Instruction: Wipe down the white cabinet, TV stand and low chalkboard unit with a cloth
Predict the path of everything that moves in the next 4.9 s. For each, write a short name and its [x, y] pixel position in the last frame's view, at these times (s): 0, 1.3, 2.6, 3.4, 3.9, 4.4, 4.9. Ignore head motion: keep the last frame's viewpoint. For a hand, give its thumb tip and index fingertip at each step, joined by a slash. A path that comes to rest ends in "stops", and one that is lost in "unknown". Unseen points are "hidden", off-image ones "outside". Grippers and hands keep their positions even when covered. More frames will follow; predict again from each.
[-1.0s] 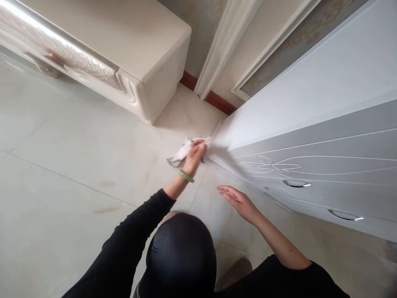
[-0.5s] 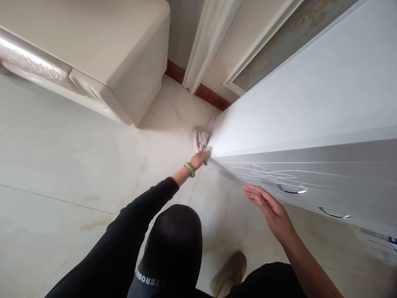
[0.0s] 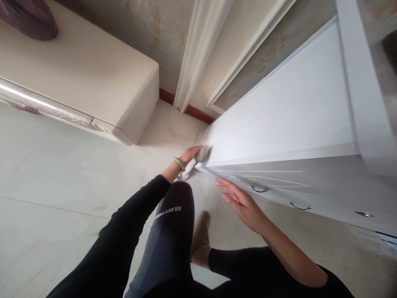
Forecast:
grey cloth with blue trim: [198, 157] [163, 134] [276, 151] [289, 162] [284, 99] [292, 110] [283, 144]
left hand: [200, 145]/[203, 150] [170, 115]/[168, 118] [266, 173]/[285, 152] [275, 185]/[310, 159] [286, 120]/[301, 88] [283, 141]/[307, 94] [284, 161]/[316, 116]
right hand: [222, 194]/[216, 179] [186, 126]/[181, 126] [218, 206]/[233, 184] unknown

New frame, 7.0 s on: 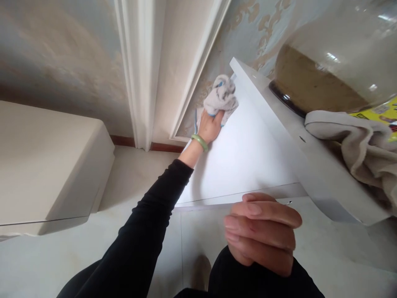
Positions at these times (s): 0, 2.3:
grey cloth with blue trim: [218, 101] [213, 147]
left hand: [224, 107]/[226, 104] [234, 154]/[229, 145]
right hand: [236, 229]/[222, 240] [188, 240]/[176, 242]

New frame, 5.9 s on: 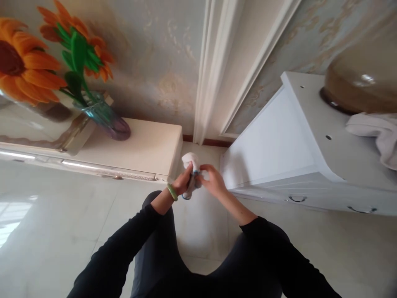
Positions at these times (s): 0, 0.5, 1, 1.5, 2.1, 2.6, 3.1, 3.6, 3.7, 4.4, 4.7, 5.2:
grey cloth with blue trim: [191, 172] [209, 182] [215, 168] [208, 174] [187, 165] [168, 171] [163, 166] [154, 132] [151, 132] [173, 132] [168, 162] [178, 133]
left hand: [192, 160]/[203, 172] [195, 180]/[183, 185] [178, 177]/[175, 176] [168, 166]/[172, 166] [159, 144]/[167, 154] [173, 191]/[178, 173] [121, 154]/[116, 146] [127, 156]/[116, 147] stops
right hand: [197, 175]/[200, 169] [228, 165]/[228, 174] unknown

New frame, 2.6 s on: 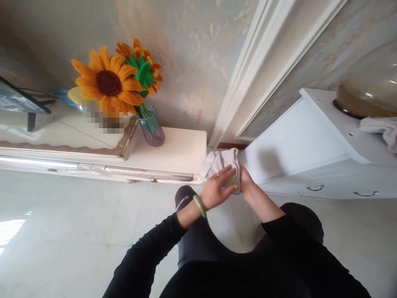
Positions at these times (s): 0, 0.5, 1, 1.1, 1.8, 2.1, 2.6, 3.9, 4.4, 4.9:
grey cloth with blue trim: [222, 167] [197, 167] [181, 138] [179, 137] [197, 137] [200, 164] [202, 137] [192, 163] [168, 159] [156, 163]
left hand: [231, 183]/[232, 168] [160, 158]/[153, 152] [163, 160]/[152, 152] [163, 160]/[151, 152] [162, 160]/[150, 152] [163, 159]/[151, 152] [164, 159]/[151, 152] [164, 159]/[152, 152] [161, 165]/[148, 155] [155, 169]/[143, 165]

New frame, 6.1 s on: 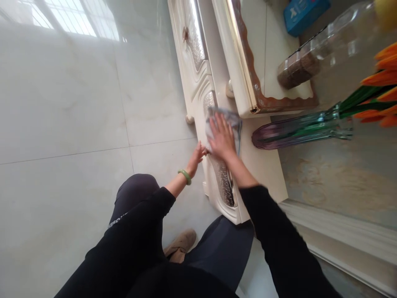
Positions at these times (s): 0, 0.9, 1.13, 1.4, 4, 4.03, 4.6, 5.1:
grey cloth with blue trim: [224, 131] [233, 117] [231, 133] [244, 186] hidden hidden hidden [273, 156]
glass vase with orange sunflowers: [344, 112] [344, 112] [344, 112] [344, 112] outside outside outside outside
left hand: [199, 144]/[201, 140] [202, 144]/[204, 139] [200, 142]/[203, 138] [206, 137]/[205, 135] [378, 120]/[382, 83] [377, 120]/[381, 83] [359, 123]/[361, 89] [370, 127]/[371, 91]
right hand: [209, 137]/[210, 119] [233, 102]/[240, 105] [223, 127]/[233, 119] [231, 179]/[240, 165] unknown

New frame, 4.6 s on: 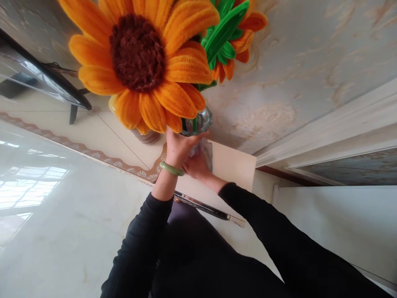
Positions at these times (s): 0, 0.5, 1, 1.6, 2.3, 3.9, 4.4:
grey cloth with blue trim: hidden [219, 150] [242, 190] [236, 162] [242, 200] hidden hidden
glass vase with orange sunflowers: [175, 93] [176, 86] [192, 102] [189, 104] [190, 104] [206, 112] [196, 116]
left hand: [208, 132]/[187, 114] [214, 129]/[192, 110] [218, 138]/[202, 124] [213, 138]/[199, 125] [216, 136]/[200, 128] [214, 142]/[202, 130] [173, 159]/[160, 143]

